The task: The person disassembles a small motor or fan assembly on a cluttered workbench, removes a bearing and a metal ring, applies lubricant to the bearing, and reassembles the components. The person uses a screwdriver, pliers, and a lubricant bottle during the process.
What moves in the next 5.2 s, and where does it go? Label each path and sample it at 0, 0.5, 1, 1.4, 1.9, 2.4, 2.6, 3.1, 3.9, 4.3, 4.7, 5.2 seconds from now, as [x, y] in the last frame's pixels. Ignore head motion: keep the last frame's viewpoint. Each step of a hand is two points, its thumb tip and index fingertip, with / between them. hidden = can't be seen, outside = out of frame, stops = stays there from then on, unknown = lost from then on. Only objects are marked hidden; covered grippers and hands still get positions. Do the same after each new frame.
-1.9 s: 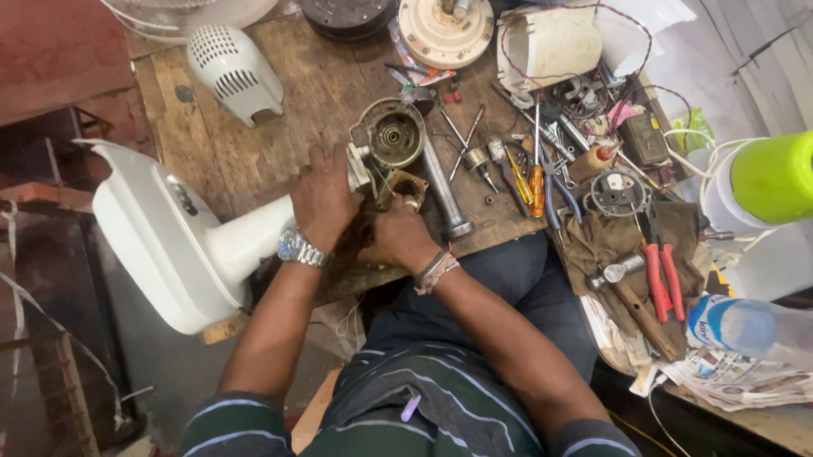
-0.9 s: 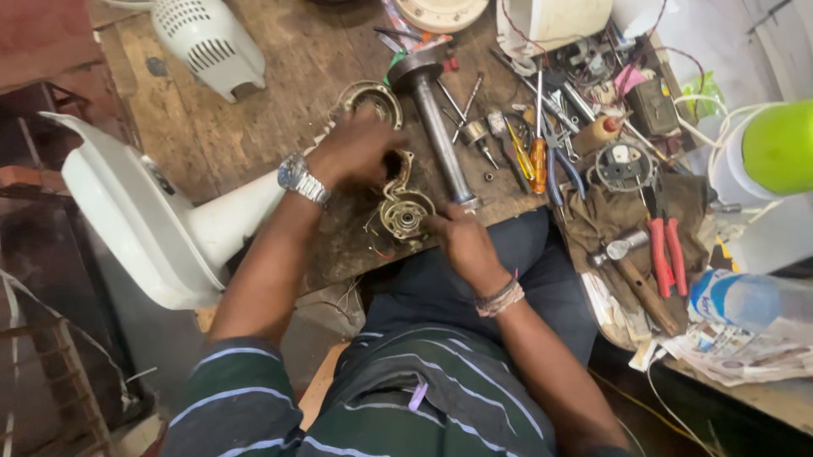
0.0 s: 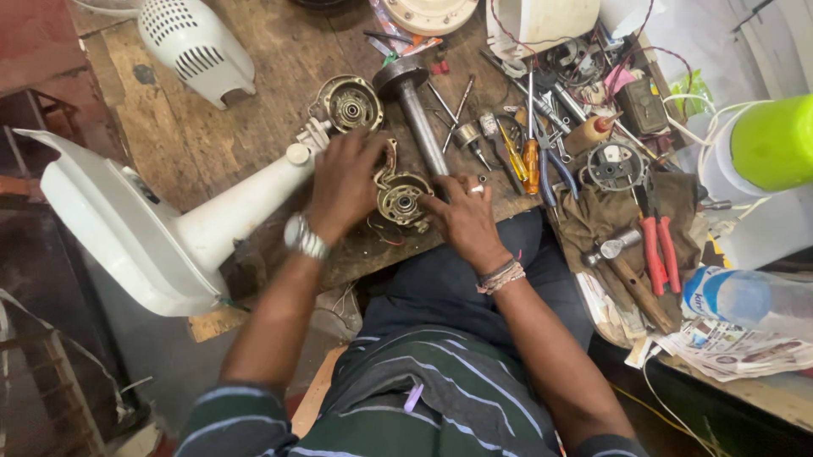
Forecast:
round metal motor end cover with bearing: [404, 201] [383, 210] [386, 210] [387, 215] [385, 215] [374, 226] [385, 224] [371, 216] [356, 215] [353, 214] [356, 215] [367, 213]
small yellow screwdriver: [513, 155] [513, 155] [513, 155] [513, 155] [513, 155] [513, 155] [513, 155] [513, 155] [513, 155] [513, 155] [509, 145] [392, 206]
left hand: [369, 181]/[379, 140] [397, 240]/[357, 184] [398, 236]/[361, 188] [408, 237]/[366, 188] [406, 237]/[370, 187] [391, 251]/[358, 194] [398, 253]/[372, 190] [380, 244]/[356, 183] [376, 233]/[335, 183] [378, 247]/[326, 183] [382, 237]/[332, 181] [385, 233]/[356, 185]
right hand: [430, 221]/[420, 199] [410, 238]/[404, 225] [379, 160]/[394, 140] [388, 157]/[398, 142] [381, 158]/[383, 147] [397, 164]/[390, 139] [414, 158]/[405, 129] [409, 160]/[396, 140] [527, 180]/[531, 164] [507, 177]/[514, 153] [503, 156]/[514, 142] [390, 217]/[387, 202]

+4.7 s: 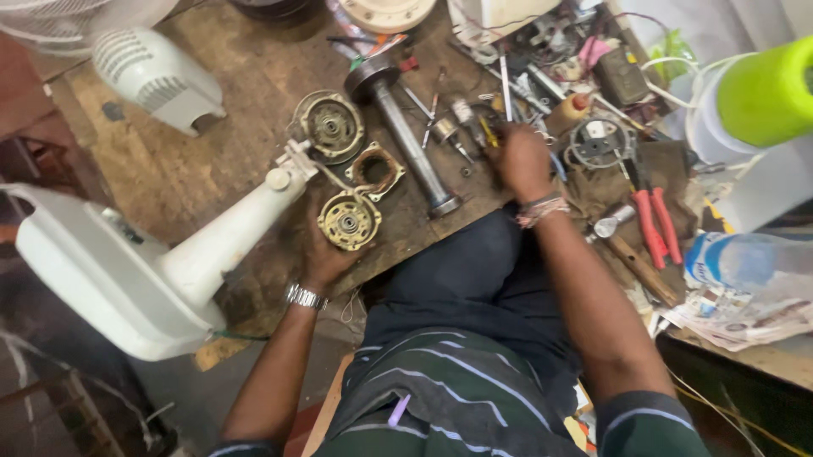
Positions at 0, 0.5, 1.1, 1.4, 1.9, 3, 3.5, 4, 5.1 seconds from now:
round metal motor end cover with bearing: [348, 222] [358, 219] [353, 223] [359, 222] [356, 221] [360, 220] [359, 221] [359, 231] [366, 229]
small yellow screwdriver: [490, 133] [375, 214] hidden hidden hidden [385, 222] hidden hidden hidden
left hand: [377, 241]/[319, 191] [379, 237]/[343, 192] [382, 241]/[342, 196] [381, 242]/[342, 197] [379, 239]/[340, 195] [381, 238]/[343, 196] [384, 239]/[343, 196] [380, 246]/[340, 200] [387, 256]/[344, 199]
right hand: [489, 143]/[499, 127] [379, 221]/[375, 206] [369, 225]/[372, 224] [380, 226]/[366, 224] [388, 230]/[361, 218] [397, 232]/[395, 218] [385, 216]/[387, 213] [348, 203]/[354, 203] [401, 193]/[400, 190]

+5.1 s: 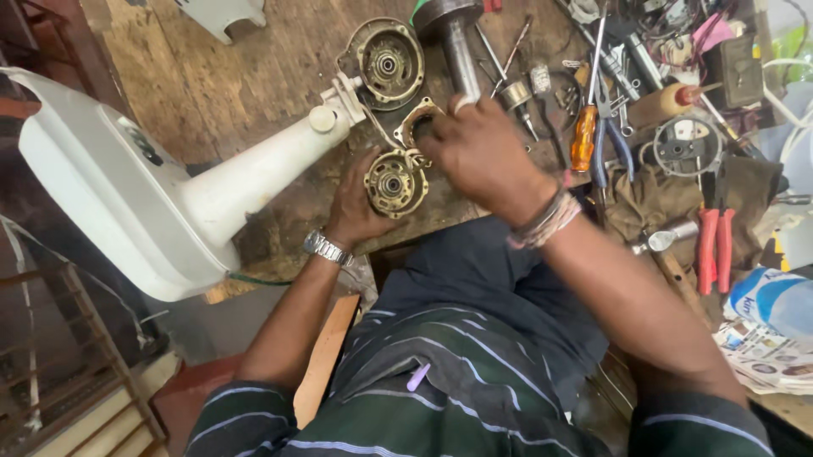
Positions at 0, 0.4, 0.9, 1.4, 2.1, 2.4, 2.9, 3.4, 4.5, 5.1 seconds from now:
round metal motor end cover with bearing: [394, 184] [391, 181] [383, 188] [395, 203] [399, 184] [396, 182] [396, 184] [394, 185] stops
small yellow screwdriver: hidden hidden hidden hidden [441, 189] [442, 193] [415, 174] hidden hidden [394, 178]
right hand: [445, 157]/[445, 153] [425, 187]/[426, 188] [395, 179]/[408, 182] [385, 179]/[393, 181] [456, 197]/[445, 183] [442, 204]/[434, 185] [424, 185]/[416, 173] [414, 191]/[416, 190] [436, 198]/[433, 183] [400, 190]/[389, 165]

